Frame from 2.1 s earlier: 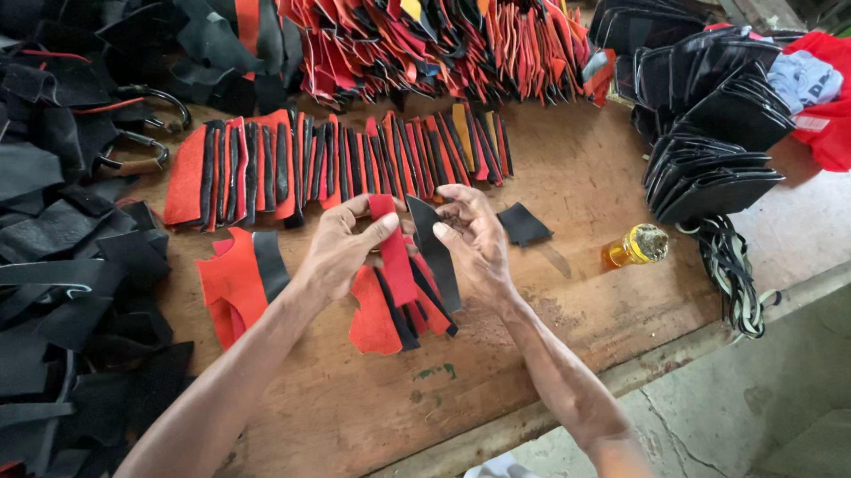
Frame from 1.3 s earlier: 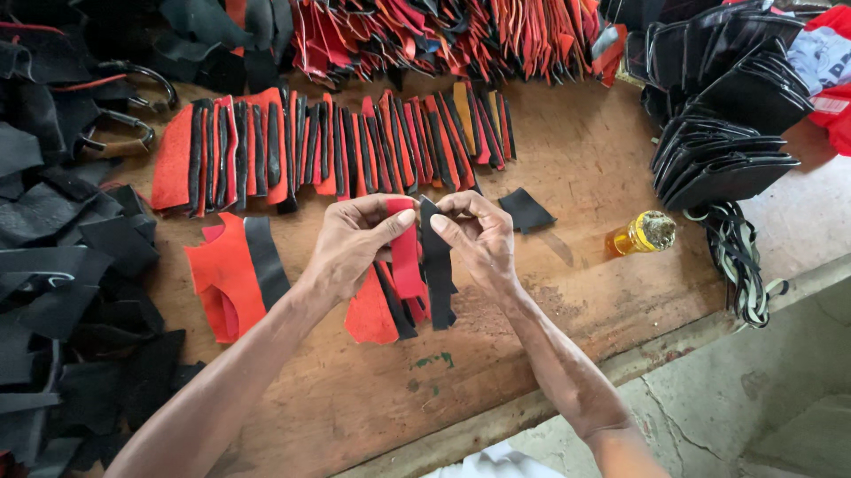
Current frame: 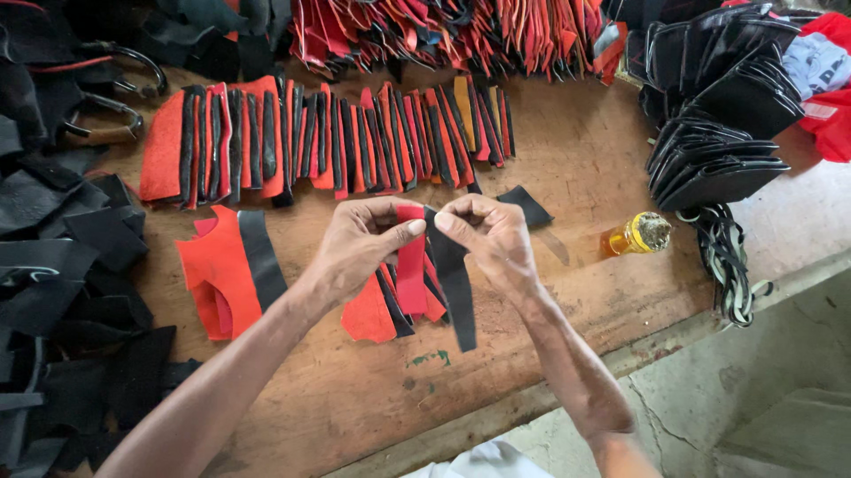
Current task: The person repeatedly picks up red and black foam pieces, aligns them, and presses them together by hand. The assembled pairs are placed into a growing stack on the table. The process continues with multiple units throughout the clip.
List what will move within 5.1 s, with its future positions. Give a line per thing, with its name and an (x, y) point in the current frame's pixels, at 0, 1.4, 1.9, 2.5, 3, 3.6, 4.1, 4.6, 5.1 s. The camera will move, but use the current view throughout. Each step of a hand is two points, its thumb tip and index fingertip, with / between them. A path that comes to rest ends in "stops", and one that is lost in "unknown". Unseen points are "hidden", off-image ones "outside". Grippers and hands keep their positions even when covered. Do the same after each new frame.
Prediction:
crimson foam strip: (411, 259) (398, 194) (400, 203) (400, 186) (402, 191) (410, 176) (408, 174) (410, 199) (408, 188)
curved black foam strip: (452, 276) (432, 208) (457, 164) (489, 183) (461, 207) (459, 206) (461, 201) (453, 197) (454, 197)
left hand: (420, 226)/(426, 214) (402, 204)/(394, 165) (412, 237)/(419, 206) (410, 225)/(408, 196) (410, 229)/(409, 193) (418, 238)/(416, 193) (420, 234)/(418, 180) (409, 222)/(409, 180) (413, 224)/(407, 203)
right hand: (441, 219)/(440, 220) (435, 223)/(438, 189) (535, 191)/(505, 177) (460, 205)/(444, 189) (429, 233)/(439, 188) (426, 237)/(432, 192) (432, 231)/(427, 193) (434, 232)/(434, 194) (430, 218)/(442, 181)

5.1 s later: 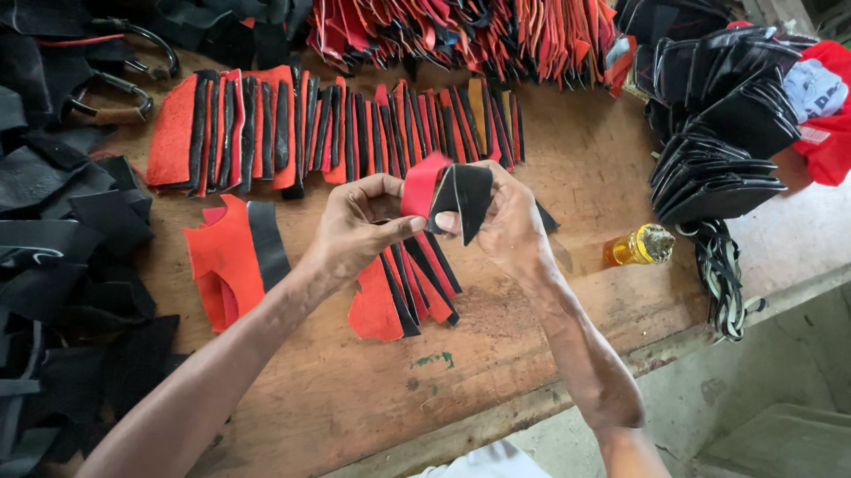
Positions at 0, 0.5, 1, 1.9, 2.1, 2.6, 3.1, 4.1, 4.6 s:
crimson foam strip: (420, 186) (416, 179) (412, 169) (408, 170) (411, 169) (407, 172) (408, 181) (403, 186) (399, 185)
curved black foam strip: (464, 197) (459, 206) (454, 192) (444, 196) (451, 194) (445, 201) (438, 209) stops
left hand: (423, 222)/(418, 200) (419, 221)/(418, 198) (421, 222)/(418, 166) (417, 214)/(410, 168) (415, 210)/(410, 170) (413, 207)/(401, 181) (410, 219)/(407, 177) (413, 204)/(403, 181) (407, 201)/(398, 178)
right hand: (440, 216)/(453, 180) (438, 215)/(445, 186) (441, 216)/(445, 185) (433, 214)/(441, 195) (434, 218)/(433, 190) (431, 216)/(427, 189) (430, 218)/(429, 190) (426, 196)/(427, 187) (428, 194)/(427, 184)

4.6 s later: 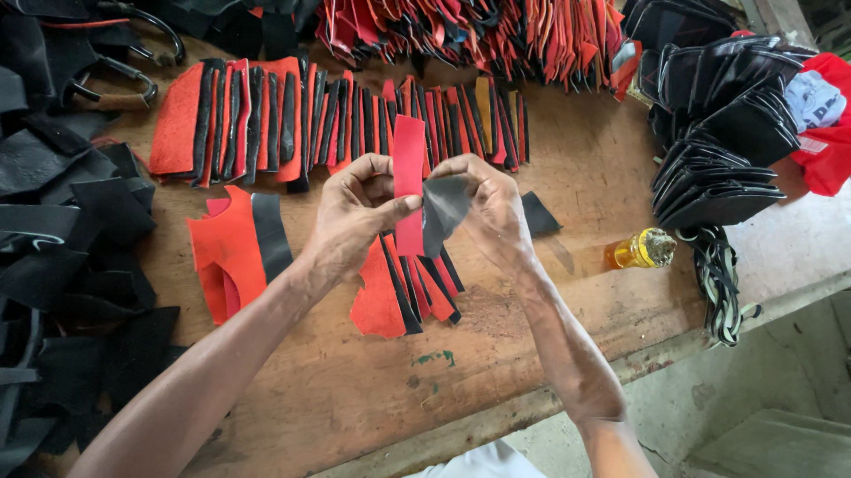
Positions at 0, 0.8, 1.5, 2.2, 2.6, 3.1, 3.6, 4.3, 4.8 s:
crimson foam strip: (408, 183) (407, 179) (405, 178) (405, 178) (402, 181) (400, 183) (398, 186) (402, 191) (398, 202)
curved black foam strip: (444, 208) (438, 205) (437, 177) (437, 182) (435, 183) (432, 184) (430, 186) (432, 188) (430, 196)
left hand: (416, 199)/(407, 176) (416, 198)/(408, 174) (416, 196)/(411, 173) (415, 194)/(409, 171) (414, 193)/(409, 169) (404, 182)/(409, 168) stops
right hand: (437, 194)/(436, 184) (433, 190)/(436, 185) (438, 178)/(424, 184) (438, 172)/(429, 175) (436, 172)/(429, 176) (429, 173)/(425, 178) (426, 174)/(423, 179) (426, 176)/(422, 182) (426, 188)/(422, 179)

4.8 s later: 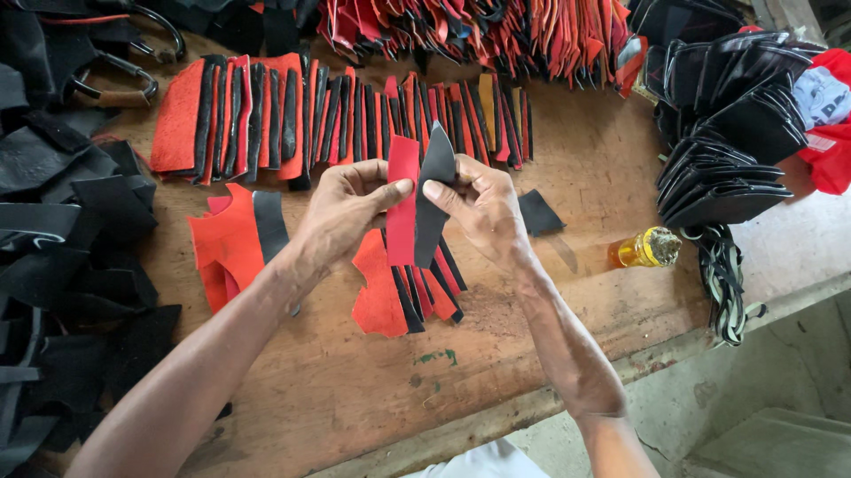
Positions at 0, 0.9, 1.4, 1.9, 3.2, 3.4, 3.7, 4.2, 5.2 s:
crimson foam strip: (402, 200) (405, 215) (408, 222) (408, 220) (409, 227) (412, 236) (409, 251) (414, 207) (404, 191)
curved black foam strip: (433, 194) (434, 205) (436, 212) (436, 212) (437, 218) (438, 226) (436, 243) (444, 197) (434, 181)
left hand: (407, 182)/(413, 181) (413, 187)/(422, 182) (413, 198)/(423, 185) (413, 190)/(421, 189) (418, 196)/(423, 194) (420, 204)/(426, 200) (414, 209)/(418, 201) (431, 211)/(439, 189) (417, 207)/(418, 182)
right hand: (429, 186)/(425, 177) (427, 192)/(431, 179) (430, 201)/(430, 188) (435, 184)/(432, 181) (433, 183)/(434, 181) (432, 189)/(432, 187) (429, 194)/(430, 193) (438, 199)/(437, 194) (437, 213)/(438, 219)

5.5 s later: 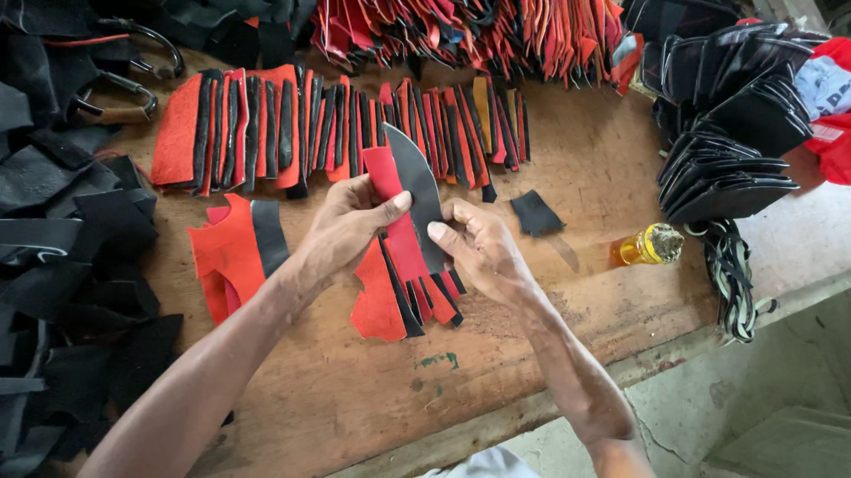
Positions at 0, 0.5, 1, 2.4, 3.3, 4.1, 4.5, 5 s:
crimson foam strip: (395, 212) (397, 196) (392, 201) (499, 250) (502, 251) (511, 271) (403, 204) (265, 232)
curved black foam strip: (419, 194) (427, 180) (414, 184) (509, 236) (512, 248) (518, 266) (412, 234) (285, 252)
small black pentagonal scrap: (536, 214) (536, 214) (536, 214) (538, 251) (541, 271) (575, 283) stops
left hand: (411, 198)/(413, 192) (410, 201)/(405, 186) (417, 214)/(403, 167) (471, 294)/(487, 261) (478, 295)/(499, 263) (522, 219)/(513, 242) (402, 202)/(401, 176) (278, 218)/(255, 172)
right hand: (432, 225)/(426, 229) (418, 248)/(416, 230) (415, 246)/(410, 223) (516, 260)/(526, 266) (518, 250)/(528, 253) (569, 254)/(584, 223) (511, 255)/(518, 239) (503, 213)/(503, 205)

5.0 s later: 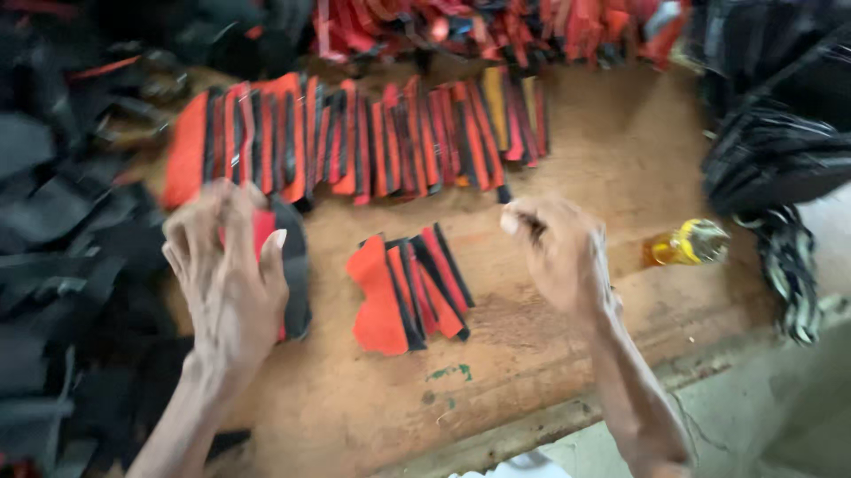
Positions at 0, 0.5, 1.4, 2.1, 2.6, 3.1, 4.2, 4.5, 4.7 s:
crimson foam strip: (266, 252) (291, 251) stops
curved black foam strip: (293, 266) (308, 223) stops
tapered orange-red foam piece: hidden hidden (563, 97) (623, 98) (586, 110) (501, 186) (438, 172) (449, 198) (452, 199)
triangular black foam piece: hidden hidden (573, 97) (644, 84) (555, 143) (480, 233) (517, 213) (509, 195) (502, 200)
left hand: (275, 240)/(243, 198) (592, 477)/outside (596, 201)/(624, 156) (561, 162)/(564, 130) (538, 98)/(561, 95) (483, 214)/(490, 194) (445, 163)/(437, 135) (453, 174)/(463, 158) (454, 174)/(464, 156)
right hand: (514, 219)/(514, 210) (550, 130)/(559, 121) (566, 131)/(581, 112) (635, 111)/(642, 92) (601, 144)/(598, 141) (498, 240)/(493, 200) (517, 240)/(539, 190) (512, 202)/(517, 180) (504, 205)/(509, 176)

